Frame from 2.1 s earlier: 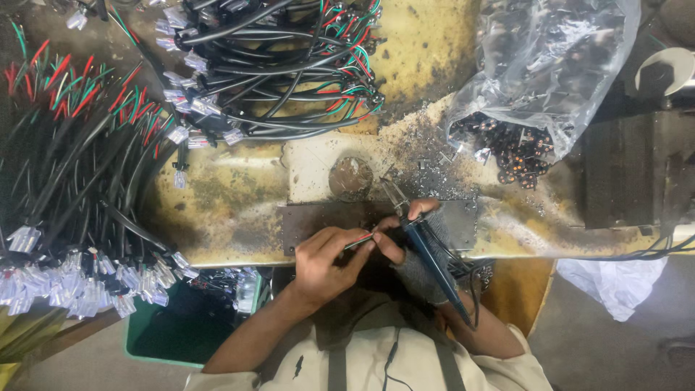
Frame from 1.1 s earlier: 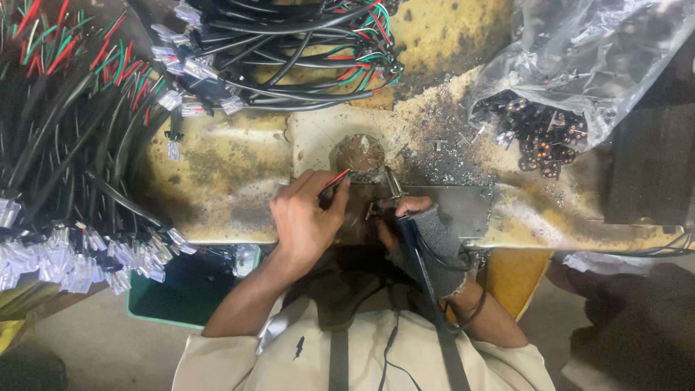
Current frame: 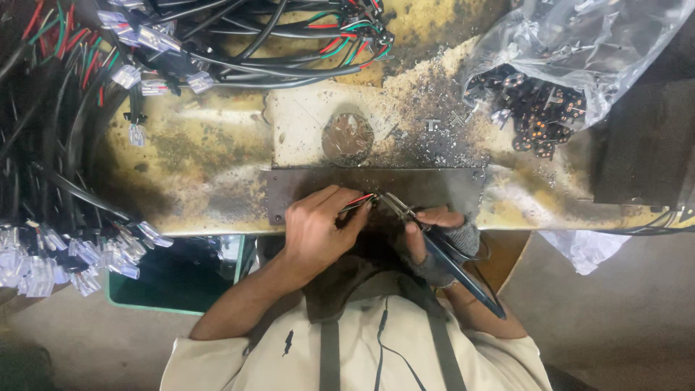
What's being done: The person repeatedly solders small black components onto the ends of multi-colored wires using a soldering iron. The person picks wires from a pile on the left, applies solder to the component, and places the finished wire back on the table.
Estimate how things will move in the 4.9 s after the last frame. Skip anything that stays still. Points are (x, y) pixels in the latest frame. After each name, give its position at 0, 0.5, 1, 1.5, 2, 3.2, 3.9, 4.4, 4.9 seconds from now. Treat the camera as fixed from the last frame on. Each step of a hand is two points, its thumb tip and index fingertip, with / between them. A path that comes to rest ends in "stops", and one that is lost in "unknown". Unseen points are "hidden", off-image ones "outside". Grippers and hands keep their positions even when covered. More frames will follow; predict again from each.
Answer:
blue-handled soldering iron: (441, 253) (430, 262) (438, 264) (445, 262) (443, 262) (416, 252) (423, 225) (415, 224) (418, 231)
black cable with red and green wires: (343, 212) (354, 208) (354, 207) (356, 206) (355, 205) (356, 204) (352, 208) (323, 189) (323, 193)
small black component with metal contacts: (374, 200) (374, 200) (374, 200) (374, 200) (374, 200) (374, 200) (365, 190) (359, 184) (365, 199)
left hand: (365, 203)/(359, 198) (373, 204)/(362, 196) (374, 206)/(363, 193) (371, 204)/(362, 196) (373, 205)/(362, 195) (373, 204)/(361, 198) (364, 204)/(360, 199) (336, 171)/(328, 181) (339, 181)/(331, 187)
right hand: (409, 221)/(428, 215) (423, 226)/(430, 226) (413, 231)/(416, 231) (419, 221)/(421, 228) (425, 226)/(428, 231) (404, 243)/(391, 226) (375, 195)/(378, 193) (373, 193)/(386, 196) (373, 206)/(407, 196)

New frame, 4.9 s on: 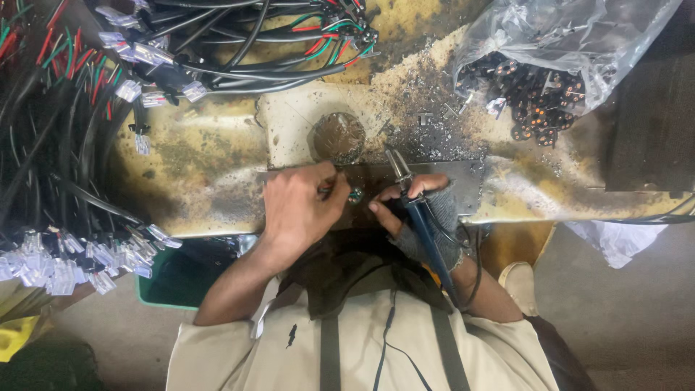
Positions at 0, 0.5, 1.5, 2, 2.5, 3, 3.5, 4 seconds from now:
blue-handled soldering iron: (421, 226) (397, 235) (429, 266) (434, 269) (454, 264) (432, 266) (425, 246) (486, 201)
black cable with red and green wires: (325, 191) (341, 226) (346, 218) (348, 218) (349, 219) (346, 220) (345, 220) (350, 217)
small black component with metal contacts: (355, 195) (363, 208) (363, 200) (365, 199) (367, 201) (364, 200) (364, 203) (368, 200)
left hand: (340, 179)/(333, 185) (362, 213)/(360, 213) (361, 204)/(350, 208) (362, 205)/(353, 208) (363, 205)/(353, 209) (362, 205)/(353, 208) (360, 207)/(350, 209) (365, 207)/(356, 207)
right hand: (375, 202)/(409, 191) (369, 216)/(390, 206) (415, 222)/(421, 218) (426, 224)/(439, 219) (427, 228)/(438, 225) (413, 239)/(421, 240) (397, 230)/(418, 216) (444, 176)/(472, 148)

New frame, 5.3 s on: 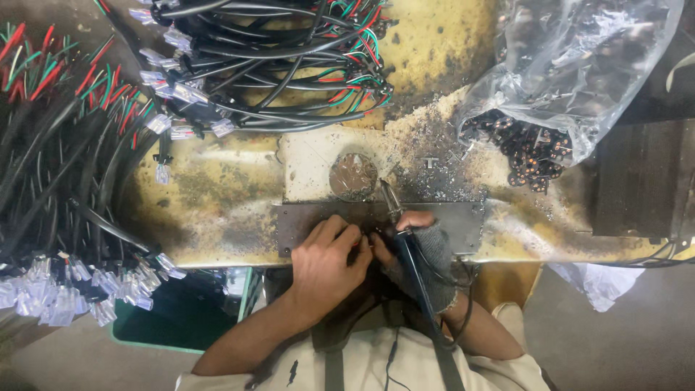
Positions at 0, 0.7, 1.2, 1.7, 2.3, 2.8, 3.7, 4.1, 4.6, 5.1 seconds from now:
blue-handled soldering iron: (413, 261) (406, 257) (403, 256) (403, 258) (408, 257) (443, 257) (430, 255) (433, 262) stops
black cable with red and green wires: (352, 255) (248, 47) (248, 47) (248, 47) (248, 47) (248, 47) (248, 47) (248, 47) (248, 47) hidden
black cable with red and green wires: hidden hidden (110, 166) (66, 151) (260, 213) (376, 250) (348, 249) (345, 246) (358, 244) (358, 244)
left hand: (362, 243)/(354, 243) (270, 163)/(212, 106) (131, 199)/(119, 198) (77, 203)/(69, 207) outside (346, 273)/(348, 259) (368, 242)/(365, 232) (366, 237)/(362, 234) (361, 243)/(362, 231) (365, 246)/(365, 234)
right hand: (378, 238)/(405, 226) (378, 232)/(397, 228) (367, 231)/(398, 221) (368, 230)/(398, 221) (376, 241)/(389, 226) (407, 231)/(422, 221) (383, 233)/(407, 221) (382, 246)/(407, 235) (383, 239)/(390, 238) (382, 239)/(388, 238)

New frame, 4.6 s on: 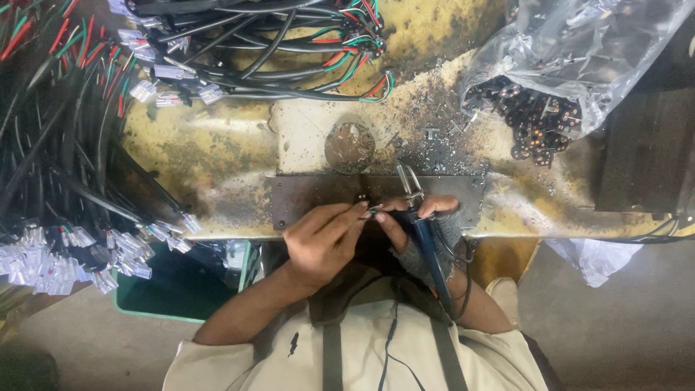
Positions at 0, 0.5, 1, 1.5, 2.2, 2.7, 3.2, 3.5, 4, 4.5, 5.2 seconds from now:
blue-handled soldering iron: (427, 240) (427, 236) (439, 239) (436, 243) (417, 234) (405, 247) (430, 250) (444, 269) (432, 277) (446, 277) (456, 272)
black cable with red and green wires: (356, 218) (356, 219) (343, 226) (341, 233) (339, 223) (326, 191) (353, 224) (355, 223) stops
left hand: (358, 218)/(359, 205) (363, 220)/(363, 209) (367, 218)/(366, 216) (370, 225)/(364, 216) (356, 207)/(349, 201) (341, 179)/(332, 175) (367, 220)/(359, 209) (366, 220)/(361, 209) (368, 223)/(363, 209) (373, 221)/(364, 211) (374, 221)/(364, 209)
right hand: (382, 214)/(389, 213) (380, 214)/(386, 213) (390, 224)/(420, 209) (387, 224)/(388, 219) (372, 207)/(381, 207) (372, 226)/(393, 217) (399, 222)/(431, 206) (412, 236)/(431, 231) (403, 244)/(413, 237) (426, 245)/(426, 245) (428, 244)/(438, 241)

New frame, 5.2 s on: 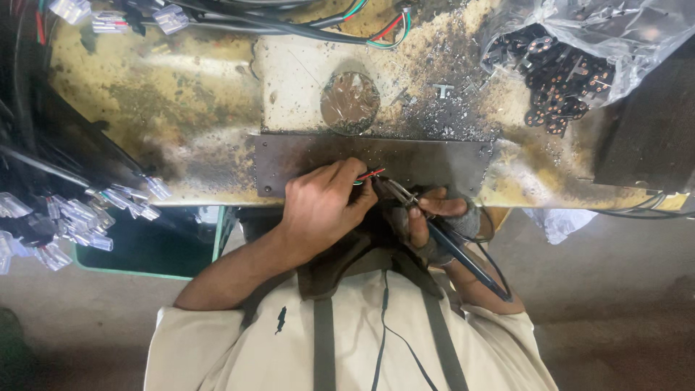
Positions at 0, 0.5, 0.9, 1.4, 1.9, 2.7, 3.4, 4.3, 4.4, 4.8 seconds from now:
blue-handled soldering iron: (443, 237) (442, 243) (442, 244) (416, 238) (412, 238) (446, 227) (428, 213) (429, 207) (427, 206) (416, 207)
black cable with red and green wires: (354, 187) (353, 189) (353, 190) (354, 188) (353, 188) (355, 186) (355, 187) (343, 195) (342, 198) (310, 154)
small black component with metal contacts: (375, 176) (375, 176) (375, 176) (375, 176) (375, 176) (375, 176) (375, 176) (382, 193) (379, 195) (345, 147)
left hand: (369, 186)/(359, 173) (368, 185)/(357, 177) (370, 184)/(357, 178) (371, 181)/(358, 177) (370, 181)/(358, 177) (370, 181)/(358, 176) (370, 185)/(357, 177) (368, 182)/(362, 175) (368, 182)/(363, 177) (328, 134)/(315, 141)
right hand: (417, 208)/(427, 205) (415, 205)/(424, 200) (419, 210)/(435, 206) (392, 217)/(393, 211) (386, 217)/(386, 210) (408, 200)/(420, 192) (383, 182)/(419, 177) (380, 176)/(380, 177) (380, 177)/(380, 180) (369, 177)/(370, 177)

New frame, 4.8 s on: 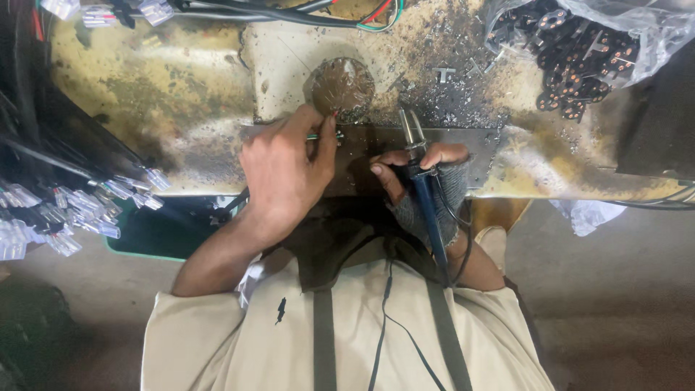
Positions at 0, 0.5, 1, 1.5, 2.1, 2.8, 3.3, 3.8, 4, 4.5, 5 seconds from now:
blue-handled soldering iron: (425, 198) (414, 201) (397, 204) (386, 205) (397, 207) (420, 243) (423, 244) (424, 242) (440, 238) (432, 238) (498, 199)
black cable with red and green wires: (311, 143) (323, 180) (335, 187) (331, 184) (320, 192) (346, 187) (353, 185) stops
small black component with metal contacts: (339, 136) (357, 168) (362, 172) (362, 172) (354, 171) (363, 170) stops
left hand: (329, 122)/(316, 130) (347, 159)/(337, 166) (350, 166)/(345, 171) (350, 165)/(345, 168) (344, 189)/(342, 184) (358, 176)/(347, 176) (363, 181)/(354, 171) (361, 177)/(348, 174) (363, 173)/(348, 171) stops
right hand: (376, 166)/(378, 167) (360, 182)/(368, 166) (363, 185)/(389, 176) (372, 170)/(370, 180) (356, 192)/(381, 185) (403, 194)/(402, 206) (398, 199)/(414, 209) (406, 211)/(415, 212) (408, 198)/(415, 203) (403, 195)/(411, 193) (452, 150)/(468, 150)

